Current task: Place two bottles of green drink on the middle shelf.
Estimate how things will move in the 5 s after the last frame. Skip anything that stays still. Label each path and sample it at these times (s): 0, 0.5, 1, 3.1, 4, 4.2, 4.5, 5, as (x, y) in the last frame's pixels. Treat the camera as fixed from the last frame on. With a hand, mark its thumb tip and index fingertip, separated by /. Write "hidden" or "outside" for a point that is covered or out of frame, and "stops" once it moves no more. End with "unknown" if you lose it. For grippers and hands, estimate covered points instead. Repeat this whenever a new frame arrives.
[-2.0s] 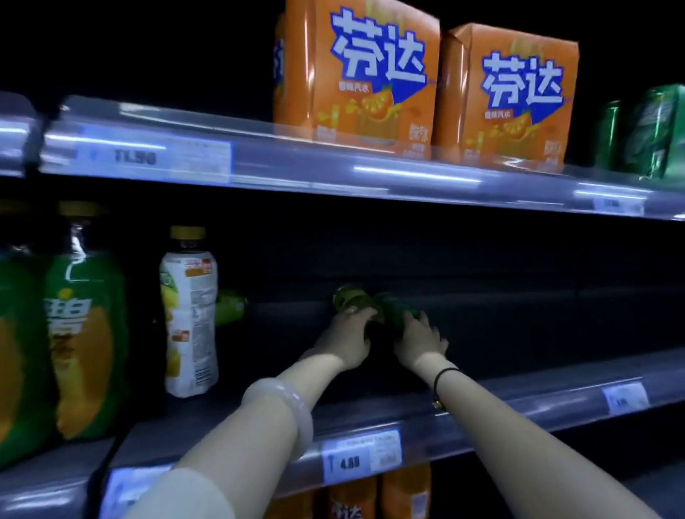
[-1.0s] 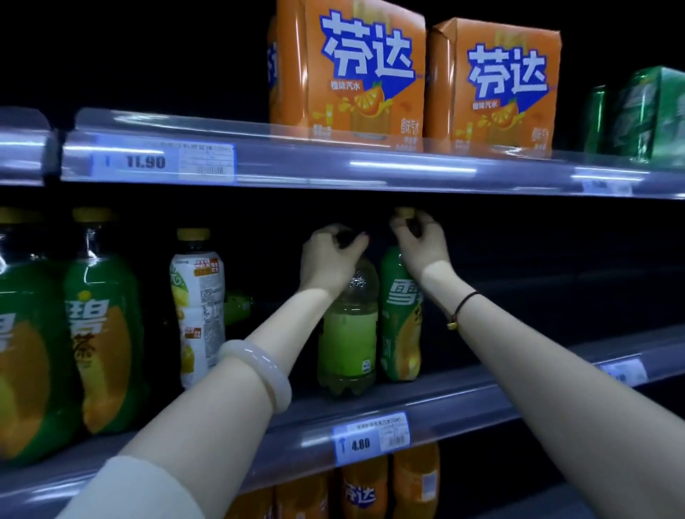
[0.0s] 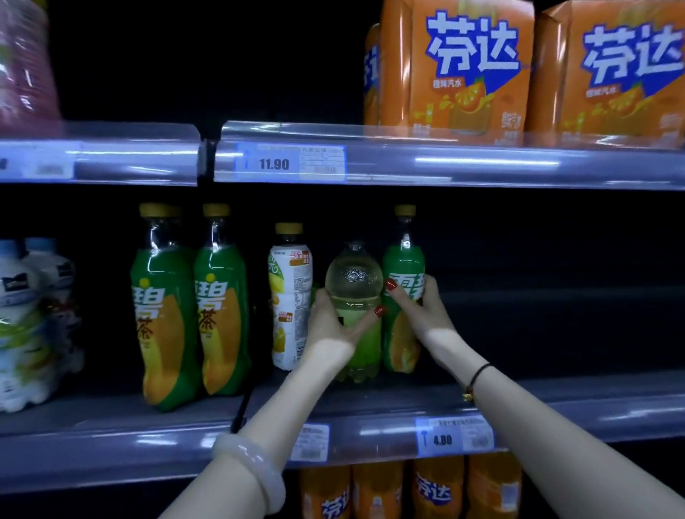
pale green drink bottle with black cap: (354, 312) (408, 312) (408, 312) (408, 312) (408, 312) (436, 314) (433, 313) (380, 335)
pale green drink bottle with black cap: (318, 296) (318, 296) (318, 296) (306, 300) (332, 311) (340, 314) (352, 312) (341, 320)
green Sprite bottle with yellow cap: (404, 294) (403, 293) (438, 293) (496, 287) stops
white drink bottle with yellow cap: (290, 300) (290, 296) (342, 293) (386, 290) stops
left hand: (380, 307)/(346, 292) (346, 310)/(263, 292) (399, 317)/(333, 298) (291, 379)/(296, 376) (360, 318)/(318, 296) (367, 320)/(328, 294) (385, 322)/(341, 295) (375, 348)/(339, 296)
right hand: (389, 284)/(403, 272) (376, 311)/(405, 286) (410, 316)/(439, 286) (295, 324)/(276, 286) (432, 257)/(458, 234) (421, 265)/(457, 248) (411, 280)/(461, 259) (387, 336)/(436, 278)

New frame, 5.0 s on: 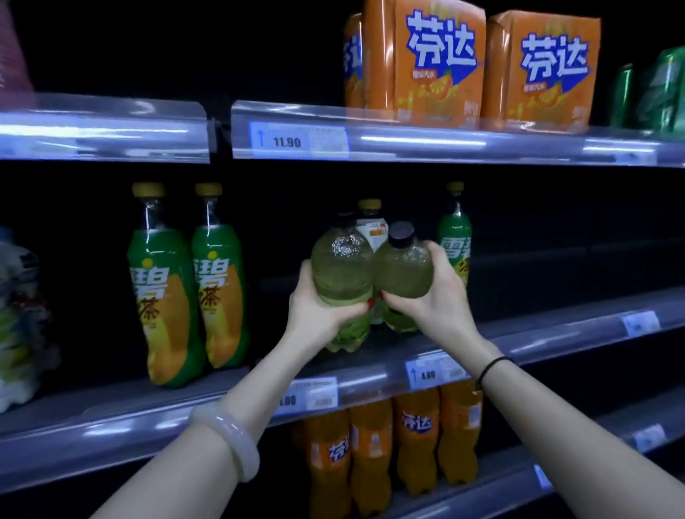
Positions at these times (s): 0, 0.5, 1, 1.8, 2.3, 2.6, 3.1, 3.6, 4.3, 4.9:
pale green drink bottle with black cap: (404, 277) outside hidden outside outside outside outside outside outside outside
pale green drink bottle with black cap: (344, 282) (224, 361) outside outside outside outside outside outside outside hidden
left hand: (373, 305)/(334, 264) (293, 404)/(213, 326) outside outside outside outside outside outside outside outside
right hand: (381, 294)/(416, 242) (308, 399)/(369, 289) outside outside outside outside outside outside outside outside

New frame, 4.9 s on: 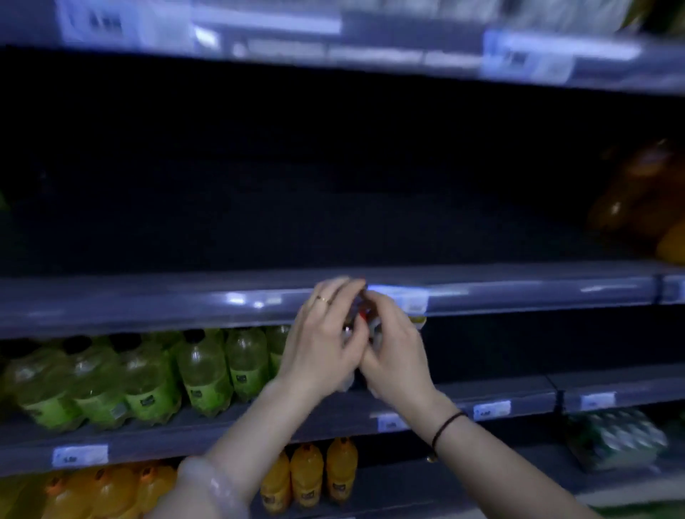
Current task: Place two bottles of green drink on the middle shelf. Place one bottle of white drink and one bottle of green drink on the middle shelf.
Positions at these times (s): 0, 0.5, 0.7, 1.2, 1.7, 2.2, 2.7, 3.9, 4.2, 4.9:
left hand: (359, 312)/(360, 279) (466, 195)/(466, 173) (665, 12)/(648, 20) outside outside outside outside outside outside outside
right hand: (357, 325)/(355, 298) (541, 119)/(520, 80) (665, 33)/outside outside outside outside outside outside outside outside

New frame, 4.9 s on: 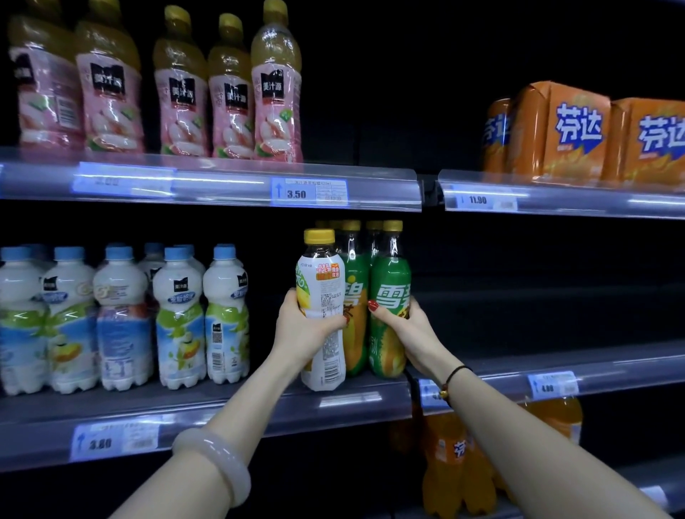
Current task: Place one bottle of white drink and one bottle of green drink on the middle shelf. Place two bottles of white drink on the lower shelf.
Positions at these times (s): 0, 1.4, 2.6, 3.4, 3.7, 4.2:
green Sprite bottle with yellow cap: (390, 301) (305, 378) hidden hidden hidden hidden
white drink bottle with yellow cap: (321, 310) outside outside outside outside outside
left hand: (346, 322)/(322, 295) outside outside outside outside outside
right hand: (368, 309)/(381, 296) outside/(149, 489) outside outside outside outside

